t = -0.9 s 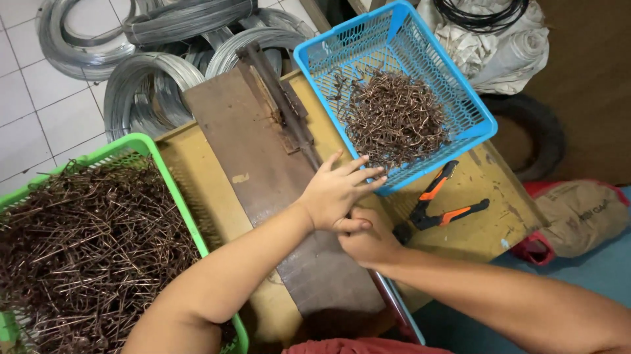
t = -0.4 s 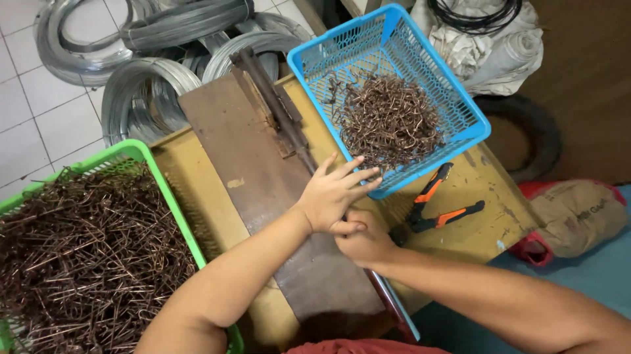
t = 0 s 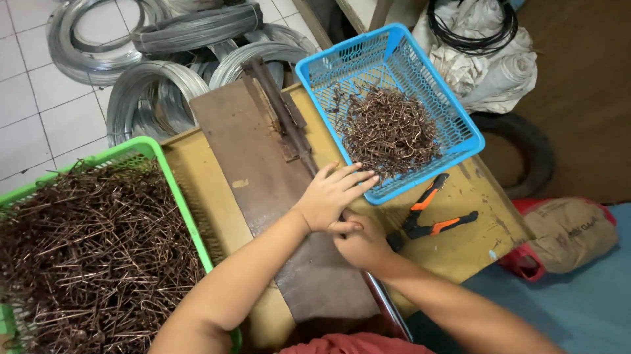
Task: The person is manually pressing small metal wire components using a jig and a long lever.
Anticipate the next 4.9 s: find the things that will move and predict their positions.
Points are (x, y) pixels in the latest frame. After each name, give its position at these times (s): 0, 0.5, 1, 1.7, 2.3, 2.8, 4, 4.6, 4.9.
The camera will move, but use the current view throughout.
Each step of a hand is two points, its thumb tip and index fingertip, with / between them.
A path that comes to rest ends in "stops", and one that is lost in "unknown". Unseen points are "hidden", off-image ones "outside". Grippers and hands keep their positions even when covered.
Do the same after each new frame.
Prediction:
long metal press lever: (314, 171) (323, 188) (333, 186) (335, 188) (329, 194) (330, 199) (328, 193) stops
small bent copper wire piece: hidden hidden hidden (278, 150) (294, 141) (333, 162) hidden hidden hidden
left hand: (363, 231)/(378, 179) (266, 131)/(258, 116) (272, 129)/(273, 129) (276, 153)/(279, 155) (287, 155)/(292, 151) (329, 170)/(332, 167) (181, 234)/(150, 215) (177, 229)/(171, 211) (152, 209)/(123, 186)
right hand: (326, 228)/(334, 211) (336, 223)/(332, 191) (340, 208)/(334, 170) (336, 209)/(317, 173) (335, 234)/(320, 219) (334, 229)/(334, 195) (345, 243)/(334, 207) (341, 243)/(336, 206) (339, 244)/(335, 206)

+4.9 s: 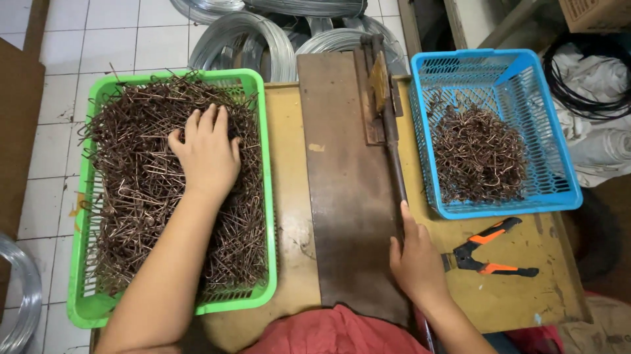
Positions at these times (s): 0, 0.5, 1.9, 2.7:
left hand: (237, 139)/(222, 108) (225, 142)/(231, 132) (229, 134)/(223, 133) (243, 144)/(233, 126)

